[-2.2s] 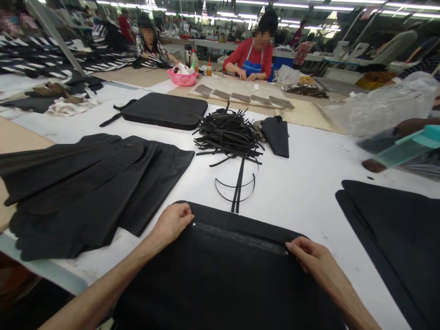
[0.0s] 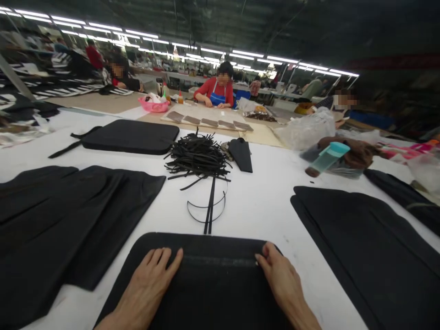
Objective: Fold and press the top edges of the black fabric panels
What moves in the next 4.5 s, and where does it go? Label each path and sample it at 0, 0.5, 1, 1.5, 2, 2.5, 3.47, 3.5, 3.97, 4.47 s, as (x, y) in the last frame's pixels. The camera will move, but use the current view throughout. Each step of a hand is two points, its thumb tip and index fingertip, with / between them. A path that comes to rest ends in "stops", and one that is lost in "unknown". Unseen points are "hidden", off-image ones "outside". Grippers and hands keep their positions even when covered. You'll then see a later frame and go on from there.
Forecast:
black fabric panel with a slit: (214, 293) (209, 312) (209, 316) (203, 323) (205, 327) outside outside outside outside outside
left hand: (155, 271)/(180, 251) (169, 275)/(189, 251) (187, 280)/(208, 253) (148, 277)/(168, 257) (187, 300)/(199, 288) outside/(222, 313) outside/(223, 309) outside/(223, 310) (247, 292)/(252, 288) (242, 300)/(247, 303)
right hand: (262, 256)/(265, 260) (250, 261)/(240, 251) (228, 272)/(213, 254) (255, 280)/(239, 265) (228, 256)/(222, 251) (216, 256)/(220, 251) (235, 256)/(232, 249) (234, 256)/(232, 249) (220, 247)/(226, 250) (263, 260)/(253, 250)

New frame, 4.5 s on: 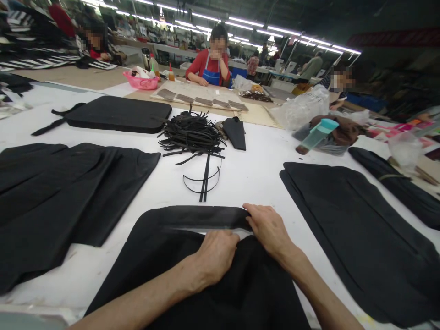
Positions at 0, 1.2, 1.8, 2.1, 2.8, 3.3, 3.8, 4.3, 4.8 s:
black fabric panel with a slit: (205, 272) (197, 275) (198, 274) (199, 273) (198, 276) (200, 276) (204, 271) (202, 275) (195, 274)
left hand: (232, 247)/(236, 249) (165, 232)/(172, 236) (185, 234)/(189, 240) (186, 235)/(187, 241) (182, 248)/(195, 241) (163, 246)/(179, 244) (161, 246)/(177, 241) (164, 251)/(177, 242) (158, 247)/(164, 243)
right hand: (250, 218)/(243, 212) (236, 242)/(224, 237) (209, 236)/(203, 236) (208, 234)/(204, 237) (208, 246)/(200, 241) (242, 246)/(231, 241) (262, 246)/(251, 236) (266, 247)/(256, 235) (184, 248)/(174, 241)

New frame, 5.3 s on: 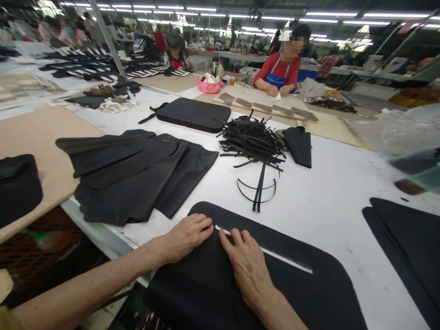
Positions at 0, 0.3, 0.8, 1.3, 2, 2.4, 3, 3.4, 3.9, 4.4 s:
left hand: (205, 235)/(214, 233) (204, 236)/(215, 232) (198, 237)/(217, 229) (203, 232)/(219, 230) (221, 223)/(224, 228) (223, 222)/(223, 226) (224, 220)/(226, 226) (224, 219)/(224, 224) (224, 216)/(225, 224) (221, 218)/(226, 219)
right hand: (234, 248)/(220, 230) (234, 245)/(218, 229) (232, 247)/(216, 228) (262, 265)/(248, 254) (237, 233)/(233, 234) (237, 227)/(236, 231) (248, 234)/(246, 236) (248, 231)/(249, 236) (251, 232)/(249, 236) (252, 231)/(251, 236)

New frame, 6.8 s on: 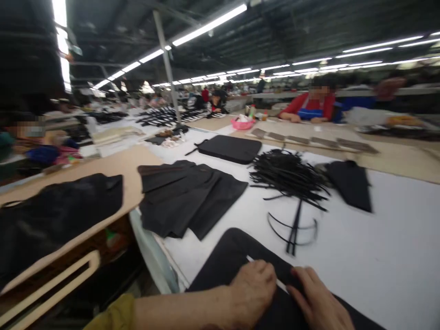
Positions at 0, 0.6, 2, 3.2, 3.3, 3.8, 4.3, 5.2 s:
black fabric panel with a slit: (258, 303) outside outside outside outside outside outside outside
left hand: (269, 309)/(273, 284) (260, 293)/(273, 280) (304, 321)/(326, 316) outside outside outside outside outside/(291, 312)

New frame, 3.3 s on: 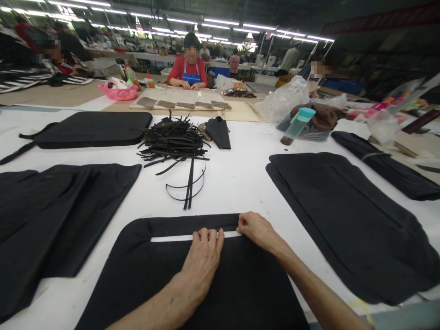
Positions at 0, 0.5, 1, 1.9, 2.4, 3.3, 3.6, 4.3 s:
black fabric panel with a slit: (194, 277) (194, 276) (192, 277) (188, 285) (179, 283) (181, 290) (191, 286) (195, 282)
left hand: (211, 247)/(222, 231) (216, 243)/(232, 228) (217, 244)/(235, 229) (177, 286)/(187, 255) (153, 276)/(154, 253) (147, 270)/(153, 245) (172, 293)/(178, 243) (172, 291)/(179, 245)
right hand: (243, 229)/(242, 232) (243, 230)/(244, 227) (248, 222)/(249, 225) (232, 231)/(231, 233) (149, 237)/(148, 240) (190, 239)/(185, 230) (172, 277)/(172, 243) (225, 264)/(225, 232)

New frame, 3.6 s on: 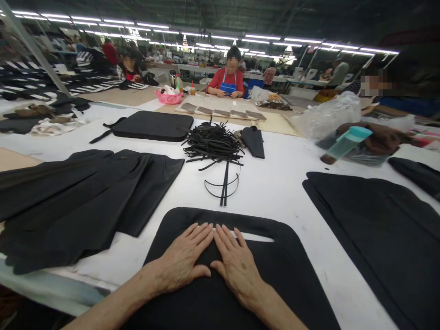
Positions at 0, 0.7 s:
right hand: (209, 262)/(210, 232) (257, 267)/(258, 236)

